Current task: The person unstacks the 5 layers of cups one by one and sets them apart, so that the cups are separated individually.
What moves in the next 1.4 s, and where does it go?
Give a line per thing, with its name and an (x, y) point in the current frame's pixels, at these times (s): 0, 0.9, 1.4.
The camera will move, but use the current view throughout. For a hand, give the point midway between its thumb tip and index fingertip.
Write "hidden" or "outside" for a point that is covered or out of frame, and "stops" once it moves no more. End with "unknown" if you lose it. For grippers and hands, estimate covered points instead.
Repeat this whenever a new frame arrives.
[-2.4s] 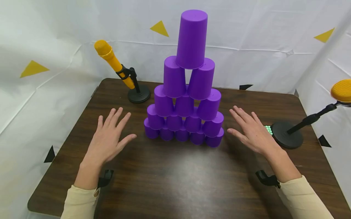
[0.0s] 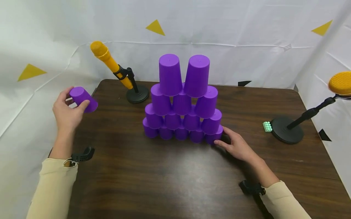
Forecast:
purple plastic cup: (84, 100) (88, 110) (91, 112)
left hand: (87, 94) (89, 106) (87, 78)

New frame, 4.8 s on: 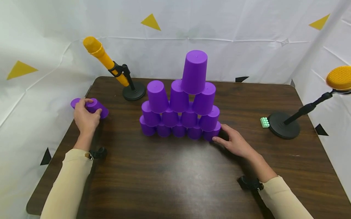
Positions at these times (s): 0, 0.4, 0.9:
purple plastic cup: (98, 108) (98, 109) (105, 113)
left hand: (101, 105) (99, 104) (111, 78)

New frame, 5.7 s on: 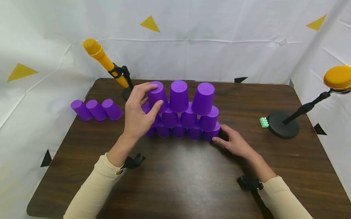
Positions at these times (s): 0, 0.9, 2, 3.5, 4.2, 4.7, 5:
purple plastic cup: (158, 97) (121, 102) (128, 108) stops
purple plastic cup: (179, 96) (179, 96) (179, 96) (179, 95) (139, 99) (83, 122) (78, 124)
left hand: (162, 95) (125, 98) (130, 106) (184, 93) (139, 102) (86, 118) (80, 121)

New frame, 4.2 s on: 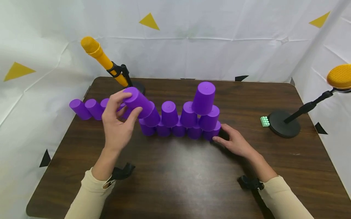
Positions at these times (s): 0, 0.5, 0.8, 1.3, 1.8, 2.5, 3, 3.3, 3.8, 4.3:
purple plastic cup: (138, 102) (81, 123) (76, 125) (76, 123) (73, 122) stops
purple plastic cup: (203, 98) (203, 98) (203, 98) (203, 98) (203, 98) (203, 98) (204, 97) (204, 98) (128, 103) (91, 121)
left hand: (138, 102) (85, 118) (79, 120) (79, 119) (75, 114) (190, 96) (207, 96) (206, 97) (129, 102) (94, 118)

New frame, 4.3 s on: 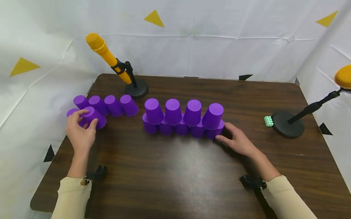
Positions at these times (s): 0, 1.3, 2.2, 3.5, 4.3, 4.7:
purple plastic cup: (154, 111) (154, 111) (154, 111) (107, 120) (110, 119) (110, 119)
left hand: (98, 115) (95, 115) (157, 109) (109, 117) stops

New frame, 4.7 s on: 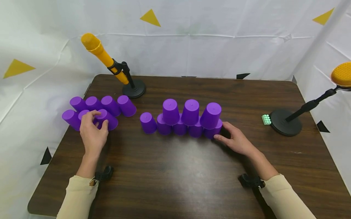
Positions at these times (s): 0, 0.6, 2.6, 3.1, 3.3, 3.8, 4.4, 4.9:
purple plastic cup: (171, 112) (171, 112) (123, 119) stops
left hand: (108, 117) (149, 112) (127, 117) (127, 117) (126, 117) (139, 108) (192, 110) (194, 112)

